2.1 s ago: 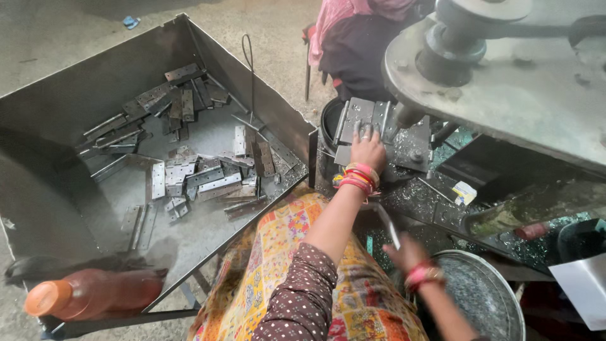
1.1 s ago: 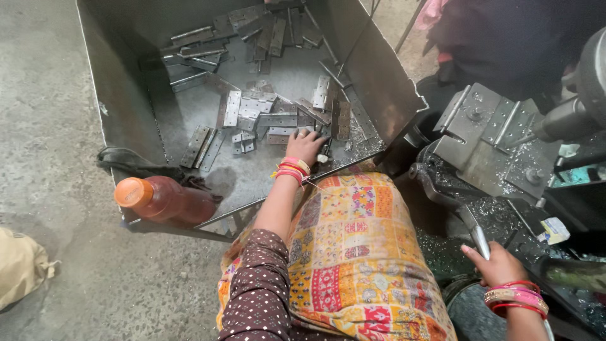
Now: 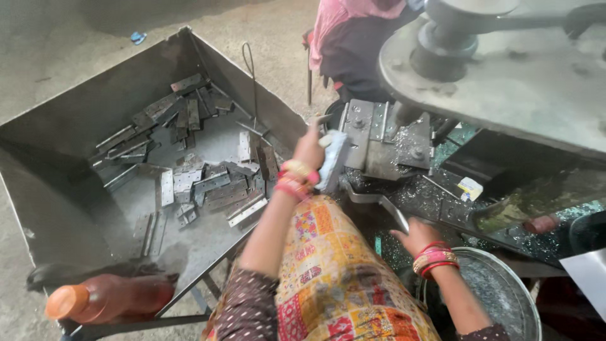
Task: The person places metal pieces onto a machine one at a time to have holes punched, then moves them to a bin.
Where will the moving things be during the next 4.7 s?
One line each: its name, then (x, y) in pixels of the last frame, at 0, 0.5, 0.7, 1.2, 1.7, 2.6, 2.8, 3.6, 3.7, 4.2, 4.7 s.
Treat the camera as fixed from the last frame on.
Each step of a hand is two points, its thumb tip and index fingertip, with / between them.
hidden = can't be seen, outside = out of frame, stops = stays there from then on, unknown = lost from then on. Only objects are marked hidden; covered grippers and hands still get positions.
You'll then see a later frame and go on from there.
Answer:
bent steel lever handle: (393, 211) (395, 211) (396, 213) (395, 213) (392, 228) (391, 226) (389, 216) (399, 214) (409, 219) (400, 215) (401, 218)
shiny metal hinge: (332, 159) (363, 154) (383, 166) (386, 158) (382, 150) (382, 131) (382, 126) (389, 165) (392, 178) (357, 154) (384, 159)
left hand: (319, 140)/(322, 119) (364, 175)/(351, 159) (390, 187)/(376, 169) (381, 183)/(376, 167) (375, 177)/(373, 165) (380, 158)/(378, 151) (378, 159)/(377, 148) (382, 191)/(382, 175) (382, 197)/(383, 180) (389, 158)/(389, 152) (395, 182)/(378, 165)
right hand: (392, 232)/(411, 230) (393, 236)/(411, 229) (394, 237)/(412, 229) (392, 235)/(410, 230) (390, 250)/(403, 246) (388, 247)/(402, 244) (386, 241)/(403, 233) (410, 209)/(423, 208) (419, 204)/(430, 203) (423, 205)/(430, 206) (417, 206)/(423, 207)

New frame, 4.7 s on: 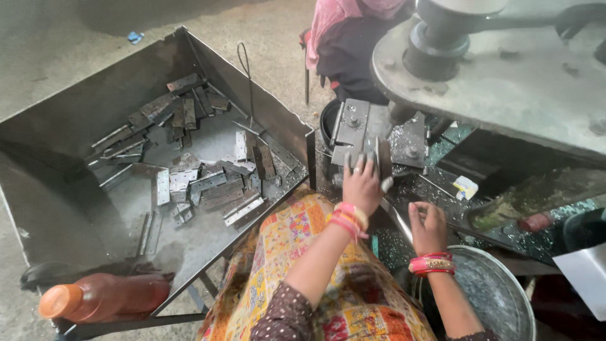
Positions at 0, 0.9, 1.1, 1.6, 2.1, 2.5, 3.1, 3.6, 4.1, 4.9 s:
bent steel lever handle: (396, 217) (387, 224) (388, 221) (387, 222) (386, 221) (385, 224) (391, 225) (407, 218) (395, 215) (394, 215)
shiny metal hinge: (380, 158) (378, 148) (380, 150) (377, 139) (376, 130) (380, 133) (375, 120) (382, 120) stops
rusty metal hinge: (244, 209) (244, 209) (244, 209) (244, 209) (244, 209) (244, 209) (244, 209) (252, 204) (287, 165) (384, 160)
left hand: (390, 181)/(373, 164) (379, 168)/(373, 160) (374, 173)/(372, 163) (374, 169)/(373, 159) (374, 163)/(374, 159) (373, 163)/(373, 154) (372, 157)/(372, 154) (253, 212)/(247, 198) (281, 175)/(278, 165) (387, 178)/(376, 163)
right hand: (411, 206)/(418, 206) (386, 246)/(397, 240) (384, 247)/(402, 239) (384, 248)/(401, 245) (383, 245)/(401, 241) (383, 248)/(397, 246) (387, 247)/(401, 249) (400, 235)/(416, 234) (393, 237)/(409, 238) (389, 235)/(408, 234)

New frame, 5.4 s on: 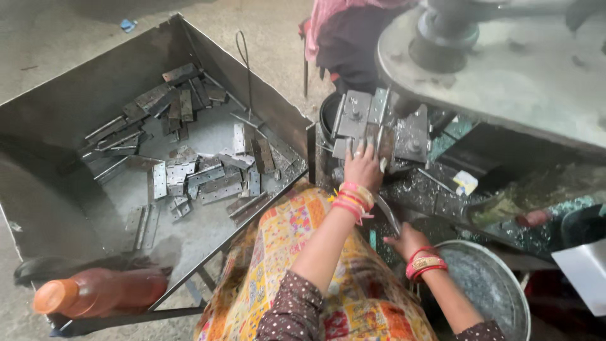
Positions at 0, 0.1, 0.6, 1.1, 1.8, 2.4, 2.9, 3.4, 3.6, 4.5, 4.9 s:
bent steel lever handle: (389, 213) (390, 209) (390, 214) (388, 216) (392, 205) (390, 210) (392, 207) (393, 212) (398, 204) (401, 208) (401, 208)
shiny metal hinge: (383, 107) (382, 108) (380, 109) (377, 92) hidden hidden hidden hidden hidden hidden hidden
rusty metal hinge: (382, 144) (381, 147) (380, 146) (378, 123) (382, 130) (383, 128) (385, 120) (388, 113) (384, 136) (381, 148) (385, 145)
left hand: (378, 162)/(375, 148) (380, 167)/(374, 153) (382, 166)/(376, 151) (374, 147)/(372, 141) (376, 158)/(374, 149) (379, 157)/(378, 150) (379, 150)/(378, 144) (379, 137)/(377, 134) (380, 169)/(379, 158) (368, 150)/(366, 131) (390, 167)/(377, 148)
right hand: (384, 239)/(403, 232) (387, 231)/(406, 227) (385, 241)/(402, 233) (383, 236)/(400, 234) (389, 228)/(406, 224) (387, 234)/(405, 230) (388, 232)/(406, 227) (388, 236)/(405, 231) (407, 199)/(427, 190) (422, 197)/(439, 191) (416, 196)/(431, 190)

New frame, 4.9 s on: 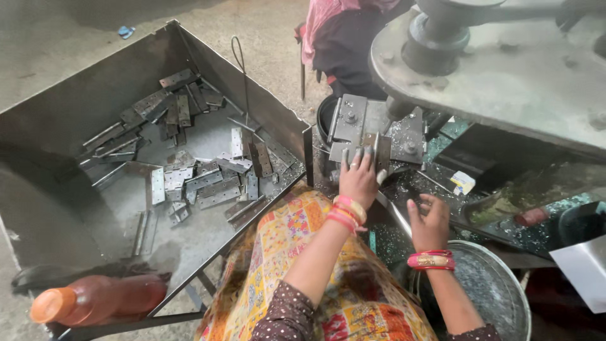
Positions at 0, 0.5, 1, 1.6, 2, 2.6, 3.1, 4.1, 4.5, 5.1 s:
rusty metal hinge: (377, 152) (376, 143) (374, 132) (373, 134) (375, 133) (374, 158) (375, 134) (377, 127) (378, 122) (382, 117)
left hand: (384, 173)/(371, 154) (371, 170)/(369, 156) (372, 156)/(366, 145) (374, 159)/(368, 152) (375, 157)/(369, 152) (378, 182)/(369, 172) (375, 156)/(367, 149) (377, 152)/(371, 142) (375, 150)/(373, 138) (356, 149)/(354, 133)
right hand: (410, 202)/(425, 196) (381, 243)/(398, 238) (385, 234)/(401, 230) (382, 239)/(397, 235) (384, 242)/(398, 237) (384, 231)/(398, 222) (386, 230)/(399, 225) (386, 230)/(402, 230) (384, 235)/(400, 228) (391, 235)/(407, 235)

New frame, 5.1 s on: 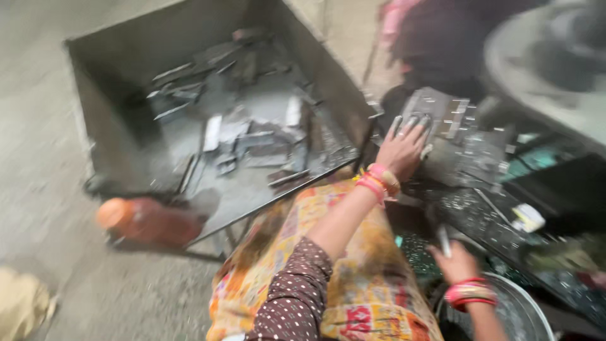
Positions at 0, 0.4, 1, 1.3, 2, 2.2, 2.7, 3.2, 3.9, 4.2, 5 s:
bent steel lever handle: (441, 235) (449, 231) (448, 231) (445, 235) (441, 229) (442, 229) (444, 226) (436, 231) (440, 222) (435, 227) (450, 228)
silver metal hinge: (296, 112) (296, 112) (295, 114) (290, 117) (429, 143) (436, 150) (456, 155) (456, 154) (462, 135) (462, 126) (460, 151)
left hand: (422, 149)/(425, 131) (300, 135)/(301, 123) (297, 142)/(303, 132) (294, 135)/(297, 136) (423, 128)/(434, 116) (426, 159)/(424, 137) (449, 180)/(441, 171) (438, 185)/(438, 172) (444, 165)/(442, 152) (443, 163)/(444, 153) (442, 184)/(442, 170)
right hand: (428, 247)/(445, 251) (442, 247)/(460, 243) (440, 244)/(461, 240) (437, 249)/(455, 245) (435, 246)/(450, 243) (431, 248)/(451, 246) (432, 241)/(453, 241) (425, 257)/(447, 253) (432, 245)/(450, 247) (425, 255)/(443, 255) (461, 228)/(483, 225)

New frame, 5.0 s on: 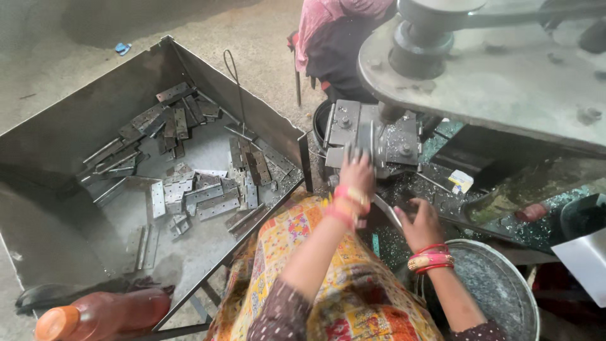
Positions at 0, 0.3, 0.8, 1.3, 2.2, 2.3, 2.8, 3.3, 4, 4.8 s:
bent steel lever handle: (389, 212) (399, 220) (391, 215) (388, 216) (383, 225) (384, 217) (383, 214) (389, 220) (404, 214) (404, 219)
silver metal hinge: (372, 144) (379, 176) (353, 151) (370, 153) (369, 139) (369, 133) (371, 121) (371, 113) (386, 114) (386, 114)
blue-grey metal hinge: (200, 190) (200, 190) (200, 190) (200, 190) (200, 190) (200, 190) (200, 190) (200, 190) (200, 190) (208, 205)
left hand: (371, 176)/(368, 164) (370, 191)/(370, 180) (365, 161)/(367, 149) (373, 173)/(365, 158) (366, 162)/(362, 152) (368, 167)/(365, 156) (369, 154)/(368, 146) (369, 144)/(369, 148) (239, 177)/(232, 171) (247, 203)/(246, 200)
right hand: (397, 209)/(414, 201) (406, 206)/(421, 200) (403, 208)/(418, 203) (398, 212)/(410, 206) (382, 247)/(398, 243) (379, 242)/(396, 235) (378, 238)/(396, 232) (388, 241)/(402, 240) (402, 225)/(419, 214) (400, 230)/(415, 220)

